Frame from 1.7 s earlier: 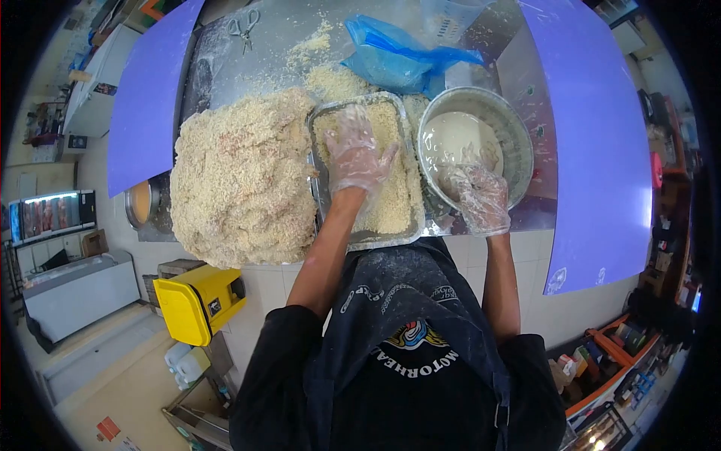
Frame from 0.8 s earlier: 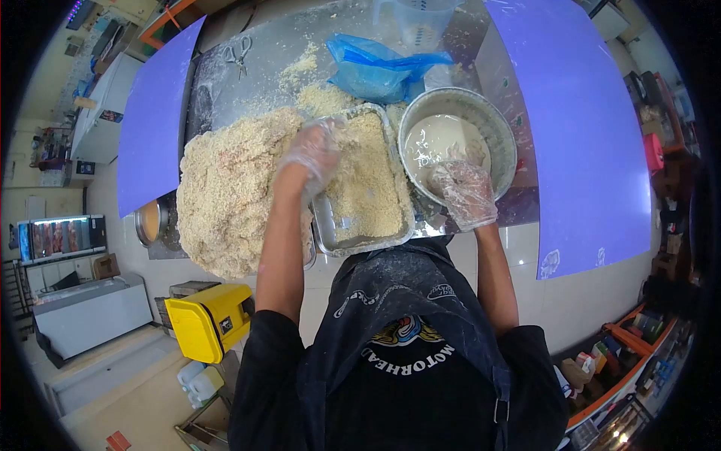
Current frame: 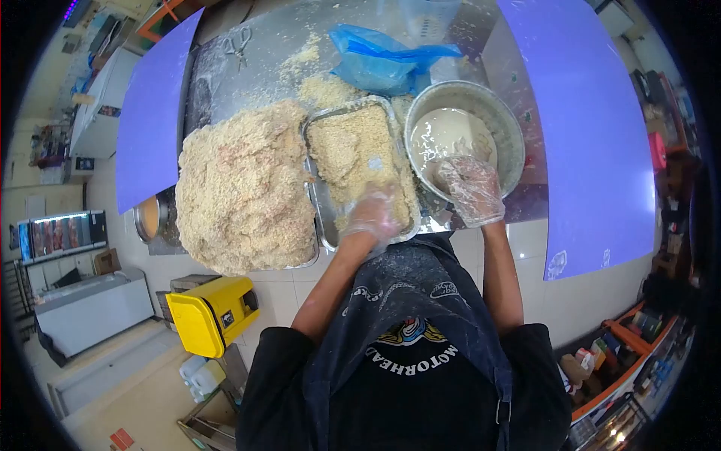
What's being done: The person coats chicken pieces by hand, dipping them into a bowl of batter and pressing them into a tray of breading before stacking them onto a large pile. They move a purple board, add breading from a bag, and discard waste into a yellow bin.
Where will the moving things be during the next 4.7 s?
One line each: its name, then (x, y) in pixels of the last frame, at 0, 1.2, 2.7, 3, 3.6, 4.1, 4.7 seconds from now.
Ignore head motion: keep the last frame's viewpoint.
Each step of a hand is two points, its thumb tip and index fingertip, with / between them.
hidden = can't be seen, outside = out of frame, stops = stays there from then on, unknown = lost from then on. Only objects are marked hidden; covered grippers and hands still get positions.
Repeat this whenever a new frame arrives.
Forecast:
chicken piece: (337, 153) hidden (209, 213) (230, 209) (198, 218) stops
left hand: (400, 221)/(387, 185) (364, 154)/(338, 130) (199, 217)/(195, 197) (215, 214)/(214, 190) (217, 219)/(192, 200) (263, 221)/(225, 200) (263, 226)/(218, 206)

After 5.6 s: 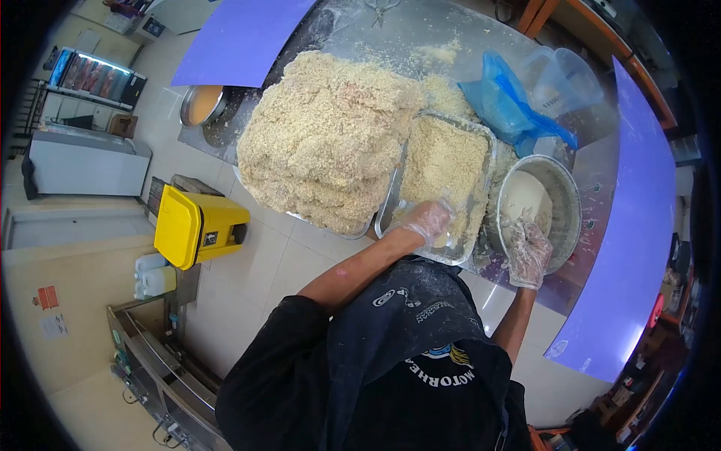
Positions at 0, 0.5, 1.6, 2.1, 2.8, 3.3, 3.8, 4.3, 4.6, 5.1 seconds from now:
chicken piece: hidden hidden hidden hidden (526, 194) (530, 214) (543, 230) (552, 221) (540, 223) (528, 156)
left hand: (437, 220)/(441, 219) (380, 118)/(384, 100) (380, 170)/(369, 110) (449, 180)/(451, 155) (456, 166)/(446, 139) (434, 167)/(435, 163) (440, 162)/(436, 148) (451, 174)/(453, 151) (472, 206)/(479, 179) (433, 232)/(426, 206)
right hand: (518, 231)/(522, 223) (516, 231)/(522, 221) (524, 229)/(529, 219) (518, 229)/(522, 225) (526, 213)/(525, 195) (541, 216)/(544, 210) (549, 228)/(553, 219) (560, 217)/(560, 214) (560, 223)/(566, 220) (549, 160)/(553, 146)

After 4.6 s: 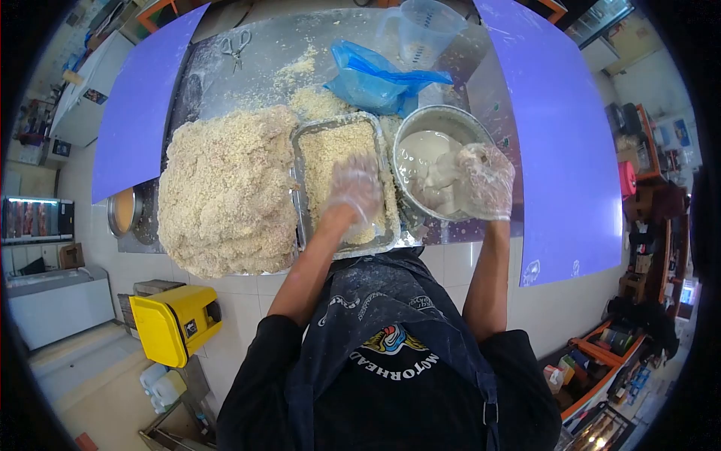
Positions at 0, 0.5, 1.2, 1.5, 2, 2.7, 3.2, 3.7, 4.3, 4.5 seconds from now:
chicken piece: (451, 169) (399, 117) (342, 160) (342, 160) hidden hidden hidden hidden (335, 173) (329, 161)
left hand: (379, 188)/(376, 161) (349, 231)/(334, 211) (371, 228)/(336, 197) (342, 173)/(306, 160) (387, 231)/(376, 197) (384, 229)/(362, 206) (374, 165)/(350, 132) (375, 167)/(346, 140) (351, 181)/(351, 149) (347, 175)/(344, 144)
right hand: (465, 159)/(471, 153) (410, 110)/(410, 95) (429, 173)/(428, 164) (440, 190)/(440, 181) (436, 185)/(436, 175) (436, 184)/(435, 177) (435, 185)/(435, 177) (438, 183)/(439, 176) stops

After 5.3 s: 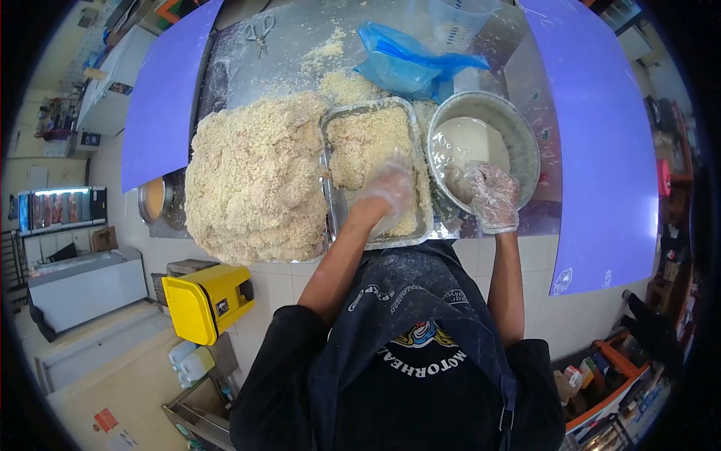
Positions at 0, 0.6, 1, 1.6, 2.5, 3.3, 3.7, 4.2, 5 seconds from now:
chicken piece: (350, 161) hidden hidden hidden (332, 145) (247, 172) (256, 168) stops
left hand: (403, 187)/(406, 164) (383, 162)/(374, 148) (411, 215)/(408, 185) (388, 163)/(360, 140) (346, 160)/(343, 132) (215, 182)/(213, 152) (284, 186)/(262, 154) (384, 162)/(374, 137) (378, 133)/(377, 122)
right hand: (474, 174)/(475, 168) (476, 176)/(474, 168) (476, 175)/(476, 167) (474, 175)/(475, 168) (477, 175)/(477, 167) (476, 174)/(474, 167) (477, 174)/(477, 168) (452, 173)/(446, 166) (496, 148)/(498, 129)

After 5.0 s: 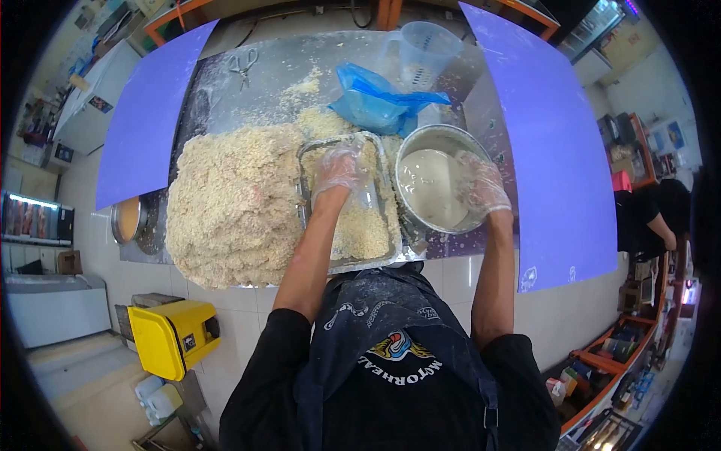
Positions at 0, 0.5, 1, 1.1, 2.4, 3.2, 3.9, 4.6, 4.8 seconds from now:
chicken piece: hidden (425, 174) (444, 161) (453, 159) (341, 179) (358, 172) (358, 172) hidden hidden
left hand: (350, 164)/(349, 155) (358, 181)/(355, 160) (366, 216)/(359, 195) (375, 233)/(368, 208) (350, 253)/(329, 230) (370, 196)/(348, 175) (382, 251)/(375, 244) (361, 213)/(331, 201) (372, 251)/(341, 233)
right hand: (457, 172)/(457, 156) (421, 191)/(418, 179) (443, 159)/(444, 145) (449, 154)/(453, 138) (372, 201)/(360, 194) (444, 202)/(445, 193) stops

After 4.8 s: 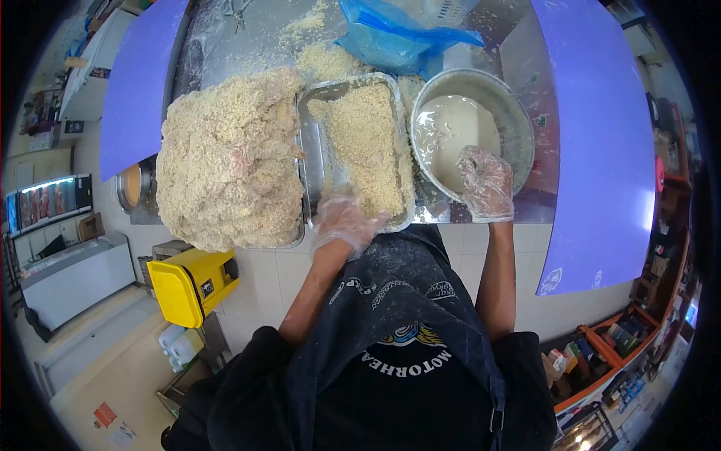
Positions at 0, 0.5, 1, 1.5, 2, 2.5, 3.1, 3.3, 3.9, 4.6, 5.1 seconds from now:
chicken piece: hidden hidden hidden hidden hidden (348, 153) (324, 154) (334, 128) (328, 129) (328, 129) hidden
left hand: (380, 215)/(346, 191) (387, 175)/(383, 150) (393, 118)/(369, 81) (397, 128)/(371, 99) (401, 144)/(377, 114) (363, 157)/(361, 122) (323, 119)/(327, 107) (343, 102)/(353, 89) (391, 195)/(391, 172) (389, 202)/(387, 181) (378, 191)/(379, 177)

